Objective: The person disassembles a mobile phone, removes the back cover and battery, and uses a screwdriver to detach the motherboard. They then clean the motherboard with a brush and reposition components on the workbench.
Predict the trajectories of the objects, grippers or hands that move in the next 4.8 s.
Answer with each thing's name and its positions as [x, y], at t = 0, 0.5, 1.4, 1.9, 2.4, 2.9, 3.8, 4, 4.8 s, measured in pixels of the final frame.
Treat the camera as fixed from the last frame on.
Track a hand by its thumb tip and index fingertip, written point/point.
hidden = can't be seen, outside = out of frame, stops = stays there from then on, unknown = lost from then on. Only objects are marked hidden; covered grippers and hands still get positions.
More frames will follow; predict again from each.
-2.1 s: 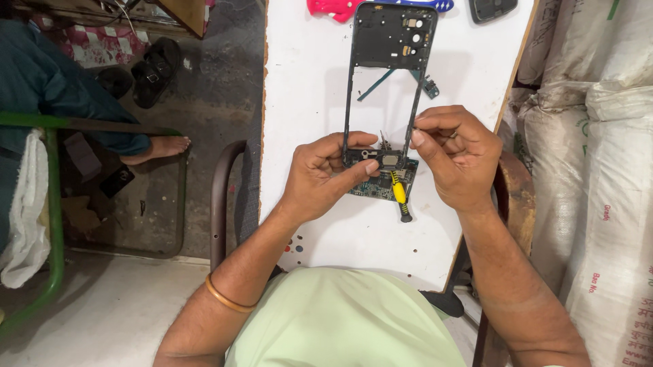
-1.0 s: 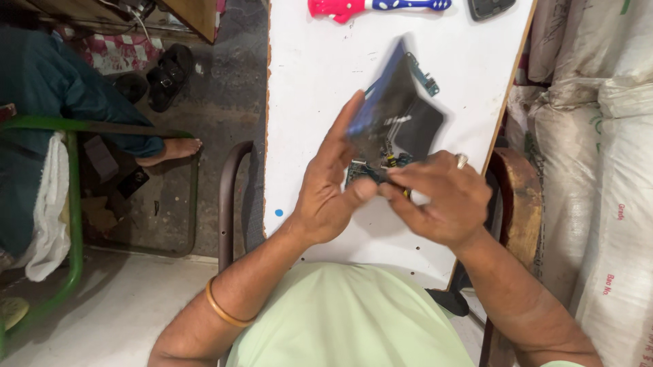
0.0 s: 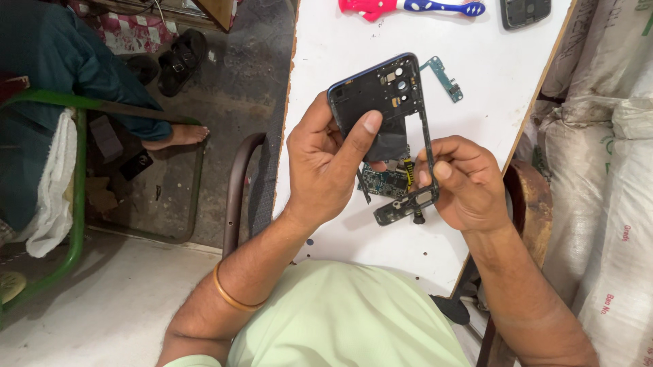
black phone frame: [386, 138] [376, 145] [273, 115] [294, 124] [296, 128] [333, 129] [343, 137] [344, 139] [363, 146]
small square metal component: hidden hidden hidden hidden hidden [419, 130] [432, 140] [431, 142] [432, 131]
left hand: [372, 120]/[375, 99] [365, 118]/[371, 105] [251, 89]/[248, 83] [280, 100]/[267, 74] [281, 100]/[272, 72] [319, 111]/[303, 68] [330, 119]/[316, 74] [331, 119]/[320, 77] [350, 130]/[345, 83]
right hand: [443, 168]/[426, 156] [424, 182]/[412, 154] [471, 131]/[472, 122] [405, 160]/[416, 139] [409, 153]/[430, 112] [419, 134]/[423, 120] [441, 134]/[434, 129] [443, 136]/[433, 137] [441, 131]/[442, 129]

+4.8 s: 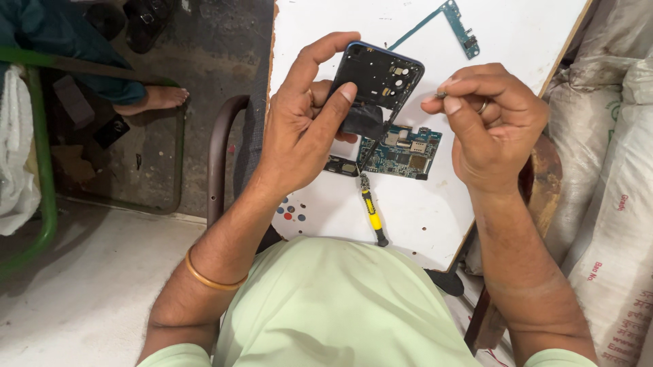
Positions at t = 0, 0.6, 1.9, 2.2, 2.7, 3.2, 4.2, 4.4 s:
black phone frame: [362, 112] [335, 89] [323, 75] [348, 76] [351, 76] [329, 68] [306, 80] [302, 78]
yellow and black screwdriver: [370, 206] [370, 206] [426, 142] [411, 149] [407, 143] [429, 124] [474, 129] [471, 136]
small square metal component: [441, 95] [403, 99] stops
left hand: [348, 92]/[343, 35] [315, 65]/[294, 8] [287, 59]/[259, 3] [307, 59]/outside [363, 144]/[330, 87] [367, 147]/[368, 121] [363, 139]/[366, 110] [363, 139]/[369, 112]
right hand: [451, 96]/[452, 93] [422, 101]/[425, 95] [413, 150]/[412, 139] [400, 154]/[400, 145] [411, 135]/[403, 139] [427, 141]/[421, 117] [473, 134]/[471, 121] [463, 140]/[468, 125]

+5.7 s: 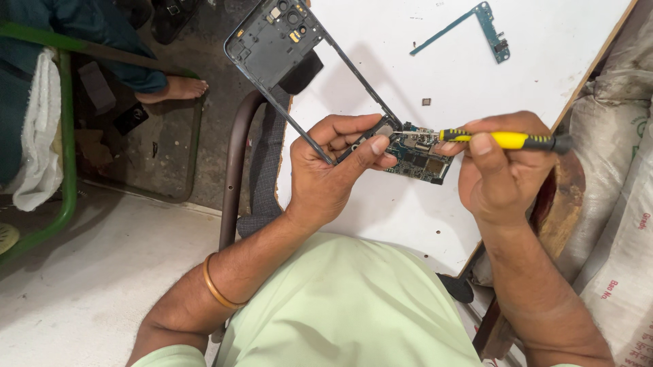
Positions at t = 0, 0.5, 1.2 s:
yellow and black screwdriver: [485, 139] [494, 137] [491, 152]
left hand: [376, 141]/[378, 121] [385, 151]/[388, 123] [381, 147]/[383, 120]

